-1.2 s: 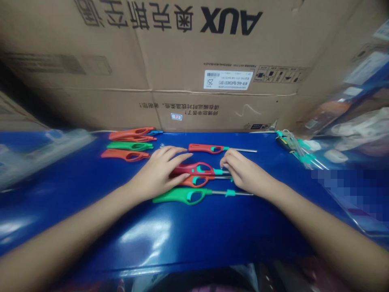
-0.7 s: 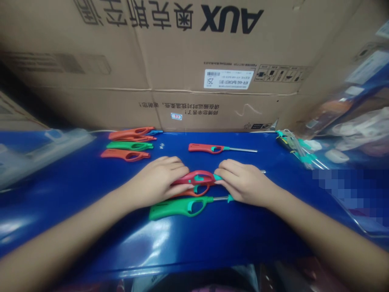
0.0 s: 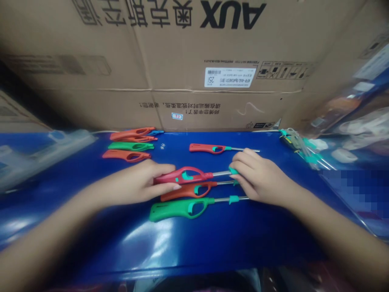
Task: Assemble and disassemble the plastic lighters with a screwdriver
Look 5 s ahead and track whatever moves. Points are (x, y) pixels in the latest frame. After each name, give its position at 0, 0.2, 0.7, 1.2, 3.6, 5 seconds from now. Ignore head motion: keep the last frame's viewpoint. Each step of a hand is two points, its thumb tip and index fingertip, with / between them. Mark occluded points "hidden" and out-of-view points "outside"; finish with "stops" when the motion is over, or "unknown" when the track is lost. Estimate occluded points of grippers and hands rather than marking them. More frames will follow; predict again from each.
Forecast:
dark red utility lighter: (188, 175) (191, 170) (198, 168) (199, 150) stops
red utility lighter: (211, 148) (211, 148) (211, 148) (206, 155) (183, 173) (197, 146)
orange utility lighter: (192, 190) (192, 190) (192, 190) (192, 190) (192, 190) (195, 181)
left hand: (180, 188)/(163, 190) (180, 179)/(169, 180) (185, 175)/(191, 162) (189, 177)/(194, 155) (165, 184)/(174, 174) (199, 173)/(202, 150)
right hand: (230, 176)/(229, 175) (229, 170)/(230, 168) (233, 153)/(232, 150) (226, 162)/(226, 157) (238, 165)/(232, 159) (216, 189)/(201, 179)

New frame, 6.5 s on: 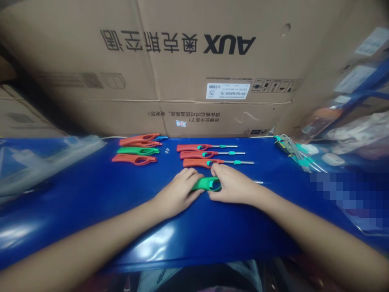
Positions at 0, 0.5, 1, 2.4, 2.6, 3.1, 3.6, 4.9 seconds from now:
green utility lighter: (205, 184) (204, 168) (205, 171) (203, 185) (205, 184) (201, 185) hidden (204, 181)
lighter inner mechanism with metal tube: hidden hidden hidden (215, 171) (215, 171) (211, 178) (210, 186) (210, 187)
left hand: (204, 191)/(207, 182) (200, 177)/(201, 175) (201, 180)/(202, 173) (194, 174)/(194, 162) (197, 175)/(201, 166) (203, 186)/(208, 178) (207, 191)/(211, 186) (206, 191)/(209, 189)
right hand: (212, 192)/(215, 181) (214, 167)/(216, 172) (215, 168)/(214, 170) (223, 166)/(227, 175) (222, 166)/(224, 174) (216, 187)/(211, 175) (216, 193)/(203, 177) (213, 188)/(214, 190)

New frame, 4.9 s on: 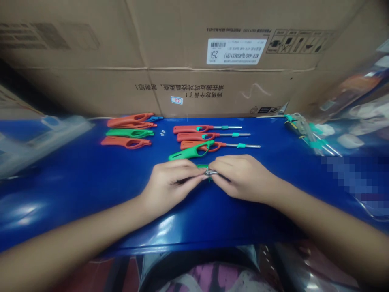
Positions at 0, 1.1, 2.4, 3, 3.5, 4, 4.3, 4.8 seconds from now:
green utility lighter: (202, 167) (199, 175) (199, 175) (199, 175) (199, 175) (205, 175) (205, 177) (203, 174)
green lighter shell half: (192, 152) (192, 152) (192, 152) (192, 152) (192, 152) (203, 162) stops
lighter inner mechanism with metal tube: (209, 173) (194, 186) (197, 161) (204, 148) (207, 153) (282, 120) (282, 121) (294, 132)
left hand: (205, 178)/(208, 176) (182, 175)/(193, 170) (183, 168)/(174, 166) (201, 164)/(196, 161) (208, 170)/(210, 162) (201, 180)/(203, 161) (198, 179)/(201, 167) (196, 179)/(197, 169)
right hand: (213, 175)/(214, 176) (212, 178)/(207, 181) (221, 153)/(224, 163) (221, 140)/(221, 153) (210, 162)/(215, 164) (275, 122)/(278, 125) (273, 127)/(282, 124) (227, 145)/(222, 136)

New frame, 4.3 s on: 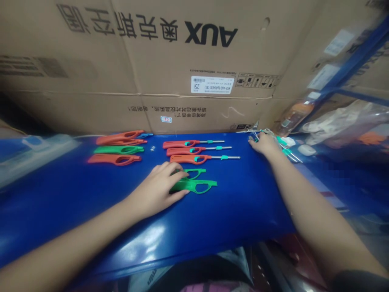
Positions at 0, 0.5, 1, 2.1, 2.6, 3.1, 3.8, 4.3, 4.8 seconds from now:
orange utility lighter: (193, 159) (193, 159) (207, 163) (208, 162) (208, 162) (209, 163) (203, 183) (195, 175) (194, 171)
green utility lighter: (193, 187) (191, 184) (174, 176) (175, 190) hidden hidden (121, 145) stops
lighter inner mechanism with metal tube: (255, 135) (260, 145) stops
left hand: (187, 190)/(190, 178) (185, 190)/(186, 181) (160, 182)/(164, 178) (172, 200)/(174, 189) unknown
right hand: (249, 141)/(256, 138) (212, 157)/(207, 150) (213, 171)/(220, 166) (213, 170)/(215, 162) (213, 170)/(215, 163) (214, 170)/(214, 162) (210, 192)/(210, 183) (204, 185)/(199, 171) (211, 177)/(203, 170)

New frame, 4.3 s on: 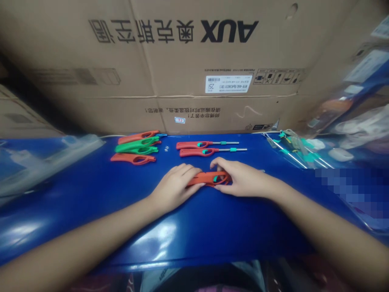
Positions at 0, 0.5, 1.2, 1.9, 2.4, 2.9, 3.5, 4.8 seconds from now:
orange utility lighter: (209, 178) (207, 175) (189, 170) (200, 178) (191, 167) (196, 173) (202, 172) (206, 175)
lighter inner mechanism with metal tube: hidden hidden (209, 177) (215, 170) (210, 171) (214, 180) (211, 190) (201, 197)
left hand: (203, 185)/(202, 176) (200, 182)/(202, 167) (197, 175)/(187, 171) (189, 176)/(198, 174) (209, 179)/(202, 187) (195, 180)/(200, 175) (197, 179)/(201, 168) (200, 183)/(207, 173)
right hand: (217, 188)/(212, 173) (225, 181)/(217, 173) (216, 175)/(216, 180) (221, 165)/(224, 170) (205, 188)/(216, 174) (208, 189)/(214, 185) (205, 187)/(220, 193) (206, 202)/(210, 197)

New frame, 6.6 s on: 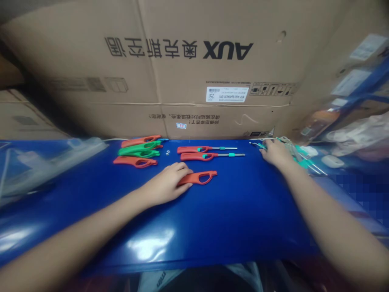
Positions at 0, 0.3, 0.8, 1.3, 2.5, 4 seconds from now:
dark red utility lighter: (202, 157) (202, 157) (202, 157) (202, 157) (208, 193) (203, 179)
orange utility lighter: (198, 178) (176, 175) (137, 155) (138, 149) stops
left hand: (191, 185)/(195, 177) (165, 180)/(170, 175) (128, 162)/(129, 155) (131, 154)/(131, 146) (194, 202)/(198, 194) (200, 184)/(200, 178)
right hand: (260, 148)/(263, 143) (235, 151)/(234, 145) (218, 170)/(211, 160) (219, 170)/(211, 160) (209, 203)/(214, 189) (214, 180)/(217, 178)

